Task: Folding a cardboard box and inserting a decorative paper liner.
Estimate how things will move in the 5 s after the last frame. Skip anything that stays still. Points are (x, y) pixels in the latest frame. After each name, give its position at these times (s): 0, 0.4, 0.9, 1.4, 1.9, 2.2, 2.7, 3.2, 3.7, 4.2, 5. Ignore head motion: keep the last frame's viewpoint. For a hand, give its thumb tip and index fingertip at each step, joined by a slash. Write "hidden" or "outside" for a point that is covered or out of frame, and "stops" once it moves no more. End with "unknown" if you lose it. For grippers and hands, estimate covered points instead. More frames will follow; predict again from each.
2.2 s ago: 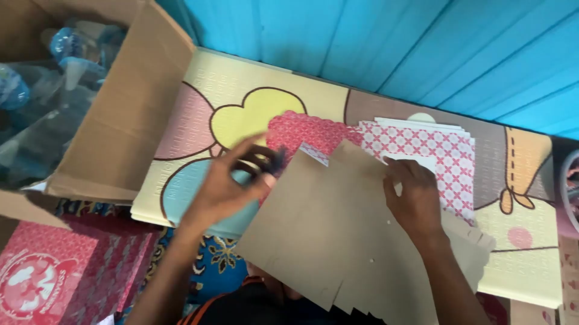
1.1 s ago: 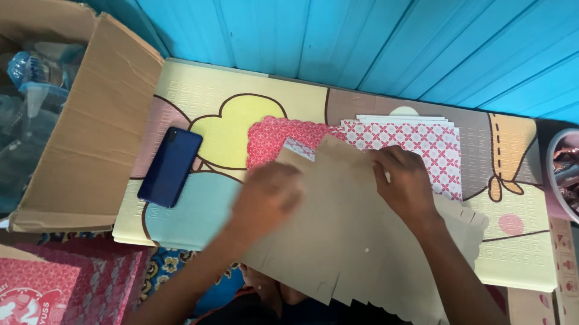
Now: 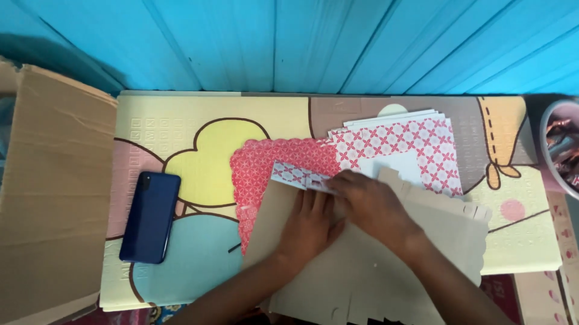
flat cardboard box blank with pink patterned reverse: (362, 250) (365, 252) (364, 257) (362, 260) (361, 257) (359, 255) (359, 256) (359, 256) (362, 257) (409, 215) (329, 218)
left hand: (344, 219)/(332, 192) (339, 220)/(333, 190) (336, 221)/(336, 197) (347, 223)/(343, 205) (360, 226)/(354, 204) (362, 230)/(356, 204) (369, 239)/(357, 205) (367, 241)/(358, 204) (374, 250)/(362, 210) outside/(412, 253) (373, 308)/(368, 265)
right hand: (340, 199)/(329, 191) (353, 191)/(346, 184) (359, 199)/(354, 195) (371, 195)/(364, 190) (374, 208)/(366, 202) (375, 205)/(366, 198) (371, 209)/(364, 196) (371, 208)/(366, 192) (362, 185)/(352, 174) (509, 171)/(491, 147) (397, 273)/(401, 241)

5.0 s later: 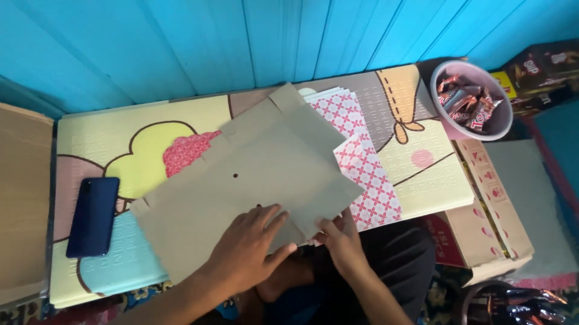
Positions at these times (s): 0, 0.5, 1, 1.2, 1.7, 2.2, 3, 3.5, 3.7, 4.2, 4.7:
flat cardboard box blank with pink patterned reverse: (252, 185) (244, 187) (239, 183) (236, 182) (236, 183) (238, 185) (231, 186) stops
left hand: (291, 248)/(284, 214) (286, 243)/(273, 212) (293, 219)/(287, 197) (284, 202)/(282, 185) (282, 195)/(278, 180) (283, 197)/(279, 181) (278, 191)/(275, 183) stops
right hand: (323, 224)/(329, 199) (314, 225)/(317, 205) (309, 221)/(310, 195) (313, 214)/(313, 197) (316, 201)/(320, 180) (316, 200)/(319, 180) (302, 210)/(304, 188) (298, 215)/(296, 194) (302, 219)/(294, 199) (297, 226)/(287, 204) (292, 235)/(276, 212)

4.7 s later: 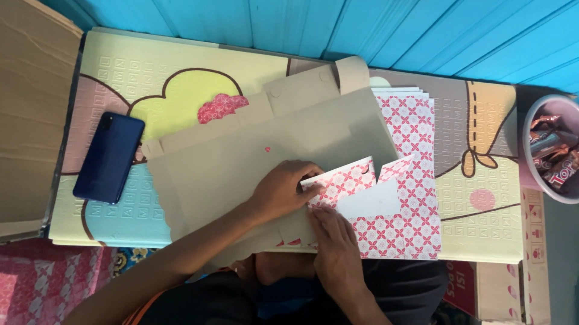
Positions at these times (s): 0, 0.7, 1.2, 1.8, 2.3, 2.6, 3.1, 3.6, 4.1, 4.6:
left hand: (319, 190)/(319, 175) (319, 190)/(318, 177) (321, 190)/(318, 178) (320, 191)/(318, 178) (319, 191)/(316, 178) (320, 193)/(317, 179) (299, 185)/(315, 152) (300, 182)/(317, 154) (301, 180)/(315, 150) (301, 178)/(312, 149)
right hand: (319, 241)/(309, 211) (332, 237)/(321, 209) (335, 238)/(325, 207) (352, 232)/(340, 201) (362, 225)/(354, 194) (358, 212)/(360, 190) (327, 228)/(350, 199) (309, 198)/(330, 169) (312, 231)/(352, 201) (311, 245)/(351, 212)

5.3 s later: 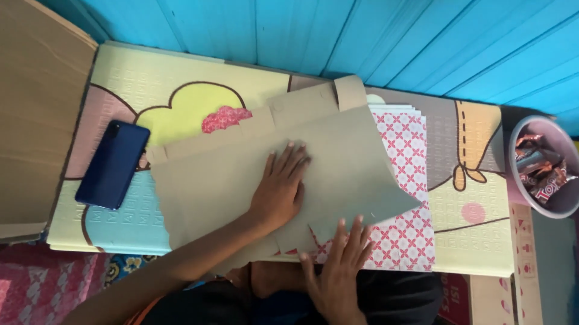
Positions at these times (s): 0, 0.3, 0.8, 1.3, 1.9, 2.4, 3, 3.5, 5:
left hand: (297, 185)/(307, 160) (294, 188)/(306, 163) (294, 191)/(309, 166) (294, 191)/(308, 169) (295, 191)/(307, 169) (294, 191)/(306, 170) (295, 192)/(305, 168) (305, 190)/(309, 173) (315, 209)/(309, 196)
right hand: (301, 255)/(340, 224) (294, 235)/(324, 199) (292, 260)/(324, 227) (293, 261)/(323, 225) (298, 269)/(324, 233) (296, 257)/(323, 221) (288, 236)/(308, 197) (295, 218)/(311, 186) (326, 237)/(338, 217)

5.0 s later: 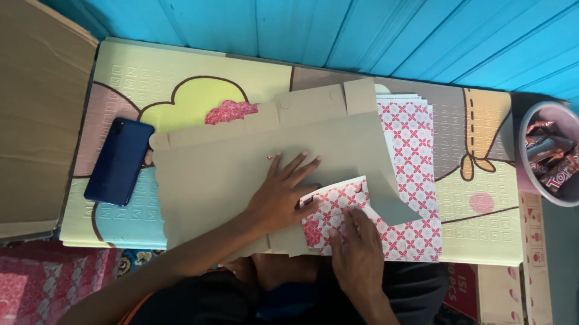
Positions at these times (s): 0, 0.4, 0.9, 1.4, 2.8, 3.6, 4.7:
flat cardboard box blank with pink patterned reverse: (274, 172) (273, 173) (272, 172) (270, 172) (277, 183) (378, 230) (300, 243)
left hand: (319, 204)/(313, 192) (320, 205)/(313, 191) (316, 205)/(312, 190) (315, 206)/(311, 189) (319, 246)/(321, 226) (319, 278)/(317, 245) (280, 230)/(274, 186)
right hand: (332, 233)/(344, 213) (324, 237)/(333, 217) (313, 239)/(318, 219) (297, 247)/(302, 225) (332, 239)/(338, 239) (452, 237)/(487, 200) (306, 186)/(288, 170)

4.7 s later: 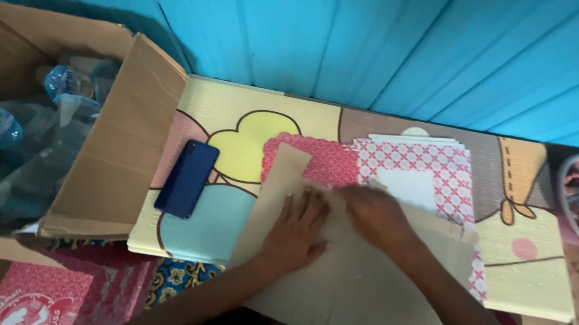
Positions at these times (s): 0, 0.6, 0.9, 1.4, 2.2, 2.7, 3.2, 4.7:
flat cardboard box blank with pink patterned reverse: (348, 257) (348, 249) (349, 250) (351, 253) (351, 256) (350, 257) (356, 205) (368, 214)
left hand: (328, 244)/(326, 204) (327, 238)/(324, 200) (326, 239)/(324, 201) (327, 240)/(325, 205) (327, 243)/(327, 209) (326, 242)/(329, 206) (343, 232)/(345, 200) (372, 286)/(369, 272)
right hand: (355, 205)/(340, 190) (350, 199)/(340, 189) (355, 205)/(340, 189) (358, 216)/(347, 201) (358, 203)/(354, 201) (332, 207)/(331, 192) (434, 167)/(433, 167) (389, 275)/(437, 255)

